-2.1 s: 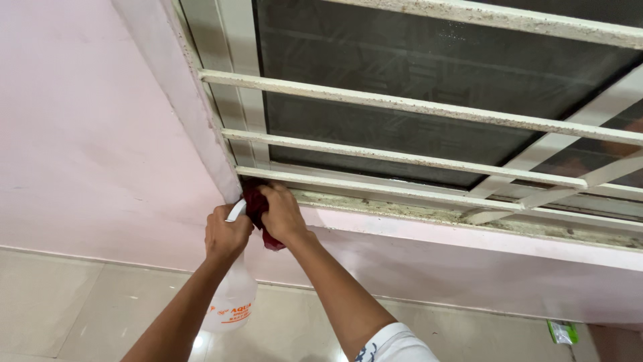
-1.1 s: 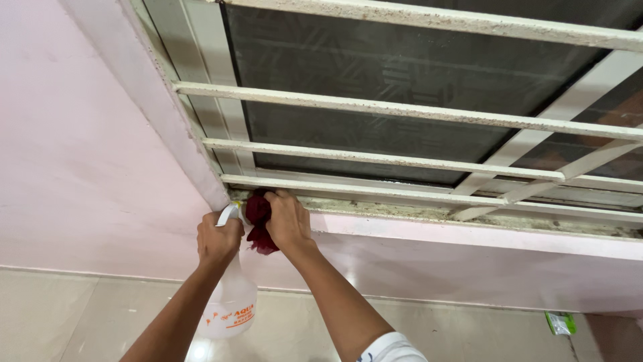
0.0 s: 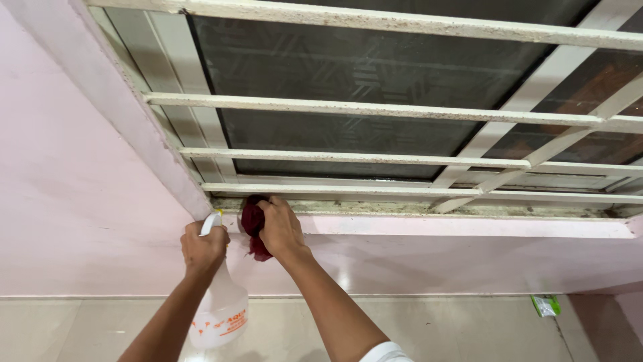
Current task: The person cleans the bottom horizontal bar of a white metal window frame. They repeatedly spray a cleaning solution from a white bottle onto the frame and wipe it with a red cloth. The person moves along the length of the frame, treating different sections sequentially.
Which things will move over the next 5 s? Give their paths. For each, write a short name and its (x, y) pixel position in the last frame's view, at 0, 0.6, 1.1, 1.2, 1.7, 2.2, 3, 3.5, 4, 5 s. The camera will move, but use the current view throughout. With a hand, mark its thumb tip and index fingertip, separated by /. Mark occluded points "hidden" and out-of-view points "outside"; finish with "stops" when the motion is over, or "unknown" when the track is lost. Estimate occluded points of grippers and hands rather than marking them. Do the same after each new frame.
white spray bottle: (218, 297) (220, 297) (217, 299) (214, 299) (233, 286) (229, 289) (233, 288) (232, 294) (231, 288) (260, 289)
dark red cloth: (254, 223) (235, 224) (250, 226) (249, 225) (260, 230) (260, 232) (270, 229) (299, 234) (292, 231) (290, 236)
left hand: (219, 226)/(215, 235) (217, 227)/(208, 227) (218, 229)/(207, 225) (223, 229)/(215, 223) (245, 224)/(241, 209) (248, 226)/(243, 211) (255, 220)/(249, 211) (255, 224)/(250, 212) (256, 217)/(242, 210) (280, 224)/(265, 214)
right hand: (271, 228)/(261, 206) (249, 233)/(241, 205) (262, 238)/(254, 205) (265, 237)/(255, 203) (271, 253)/(267, 206) (268, 253)/(266, 210) (282, 248)/(277, 207) (311, 249)/(309, 207) (301, 245)/(302, 201) (296, 249)/(293, 209)

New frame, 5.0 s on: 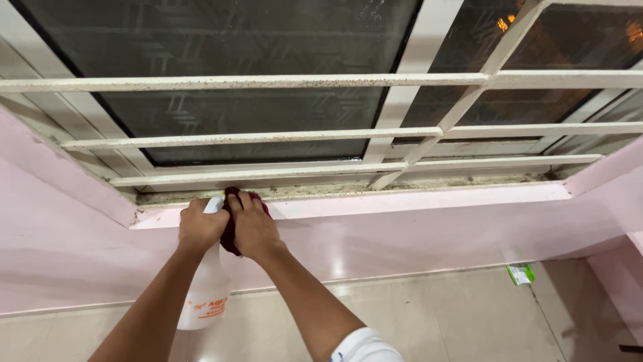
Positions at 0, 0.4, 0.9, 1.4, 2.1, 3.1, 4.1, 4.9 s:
white spray bottle: (207, 280) (206, 279) (198, 283) (201, 282) (203, 285) (261, 273) (248, 271) (229, 271)
dark red cloth: (231, 222) (255, 220) (233, 223) (265, 215) (257, 218) (289, 216) (279, 199) (277, 213)
left hand: (223, 212)/(209, 203) (222, 212)/(209, 205) (214, 215)/(203, 205) (215, 216)/(211, 209) (220, 215)/(214, 208) (275, 217)/(276, 210) (267, 222)/(269, 224) (258, 212)/(259, 222)
right hand: (238, 235)/(233, 195) (277, 220)/(263, 193) (249, 206)/(243, 196) (284, 212)/(277, 191) (276, 214)/(265, 193) (304, 216)/(294, 198) (290, 209)/(291, 200) (298, 208)/(292, 200)

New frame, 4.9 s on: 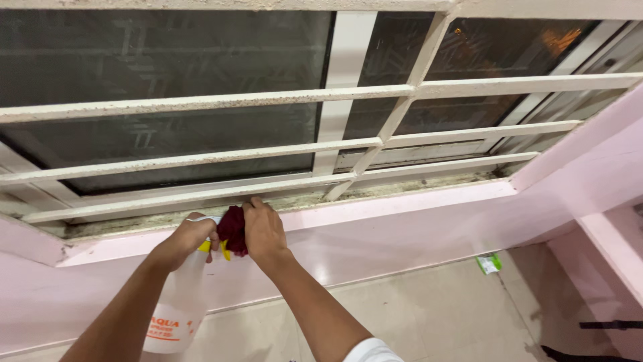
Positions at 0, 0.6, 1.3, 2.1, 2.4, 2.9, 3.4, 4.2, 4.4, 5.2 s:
white spray bottle: (182, 297) (187, 292) (197, 292) (238, 271) (241, 273) (243, 278) (243, 281) (267, 271) (280, 271) (292, 269)
dark red cloth: (233, 229) (265, 223) (296, 216) (294, 222) (301, 221) (287, 218) (288, 221) (329, 212) (333, 203) (327, 194)
left hand: (214, 229)/(216, 241) (217, 235)/(226, 240) (223, 233)/(231, 232) (266, 224)/(269, 225) (265, 225)/(272, 227) (265, 228)/(261, 216) (266, 231)/(269, 228) (285, 225)/(292, 220) (301, 222)/(302, 221) (309, 223)/(312, 222)
right hand: (256, 223)/(249, 214) (287, 212)/(281, 206) (323, 209)/(313, 198) (319, 218)/(311, 202) (325, 221)/(310, 201) (308, 221)/(303, 204) (301, 247)/(304, 212) (339, 229)/(353, 192) (335, 217)/(360, 183) (335, 193)/(339, 190)

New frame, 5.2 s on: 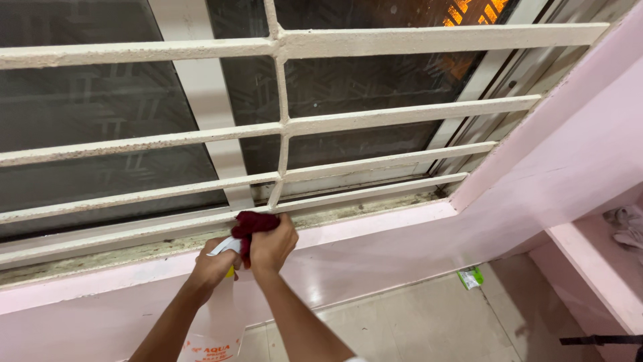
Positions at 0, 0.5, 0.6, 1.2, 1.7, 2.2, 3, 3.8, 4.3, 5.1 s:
white spray bottle: (217, 316) (218, 318) (223, 317) (266, 290) (271, 286) (272, 285) (272, 300) stops
dark red cloth: (253, 228) (278, 237) (288, 233) (296, 246) (291, 241) (297, 229) (291, 229) (288, 235) (295, 231) (311, 232)
left hand: (237, 262)/(243, 258) (236, 263)/(249, 257) (246, 264)/(257, 258) (278, 239)/(284, 231) (276, 235)/(278, 226) (277, 236)/(279, 229) (279, 245)/(283, 252) (284, 250)/(285, 251) (283, 245)/(284, 241) (284, 250)/(286, 250)
right hand: (262, 226)/(267, 222) (292, 239)/(286, 219) (299, 234)/(299, 210) (309, 248)/(299, 210) (299, 241)/(290, 208) (305, 216)/(299, 207) (304, 218)/(293, 203) (298, 245)/(291, 222) (307, 235)/(298, 217) (327, 235)/(315, 210)

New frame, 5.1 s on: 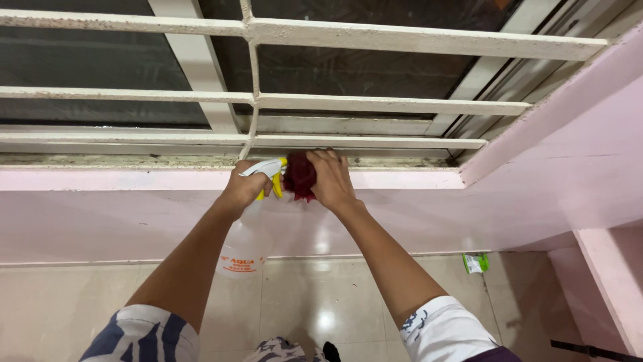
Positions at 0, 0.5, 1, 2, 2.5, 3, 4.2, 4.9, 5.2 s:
white spray bottle: (247, 229) (250, 231) (253, 234) (251, 232) (256, 231) (249, 234) (274, 230) (291, 227) (293, 228)
dark red cloth: (299, 175) (310, 175) (315, 177) (302, 179) (325, 176) (316, 182) (334, 174) (347, 171) (347, 174)
left hand: (266, 186)/(269, 186) (269, 179)/(278, 182) (269, 188)/(280, 182) (271, 190)/(265, 172) (274, 192)/(285, 187) (265, 197)/(280, 188) (297, 191)/(306, 184) (316, 192)/(322, 184) (313, 192)/(322, 186)
right hand: (315, 182)/(309, 154) (331, 185)/(320, 155) (326, 182)/(321, 162) (320, 184)/(308, 160) (343, 185)/(339, 157) (330, 190)/(324, 165) (352, 182)/(346, 157) (361, 174)/(358, 161) (366, 184)/(365, 157)

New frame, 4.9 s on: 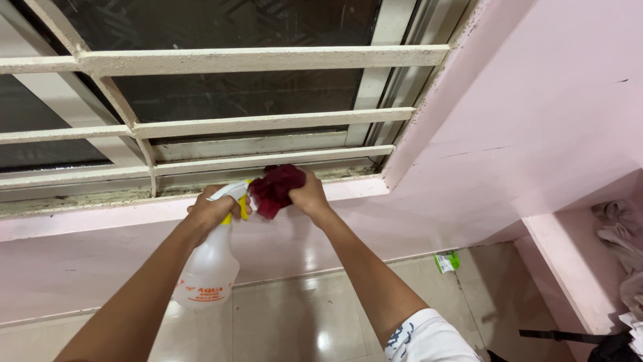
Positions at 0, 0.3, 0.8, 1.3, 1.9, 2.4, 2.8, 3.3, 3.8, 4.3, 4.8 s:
white spray bottle: (211, 257) (214, 258) (215, 258) (223, 261) (216, 258) (218, 257) (220, 258) (229, 260) (247, 243) (247, 241) (249, 238)
dark red cloth: (275, 188) (276, 192) (255, 200) (284, 195) (297, 192) (269, 196) (285, 192) (298, 179) (290, 190) (304, 190) (295, 192)
left hand: (236, 215)/(245, 206) (233, 216)/(246, 208) (236, 215)/(237, 209) (239, 215)/(251, 207) (232, 213)/(246, 205) (232, 212)/(246, 204) (234, 215)/(248, 206) (256, 210)/(267, 210) (267, 196)/(272, 188) (265, 197)/(275, 191) (270, 195)/(277, 191)
right hand: (290, 190)/(286, 176) (297, 199)/(292, 172) (270, 203)/(259, 181) (303, 201)/(294, 177) (315, 200)/(308, 172) (287, 203)/(277, 178) (301, 198)/(296, 176) (305, 175)/(298, 171) (307, 192)/(302, 166) (323, 195)/(318, 170) (312, 200)/(306, 174)

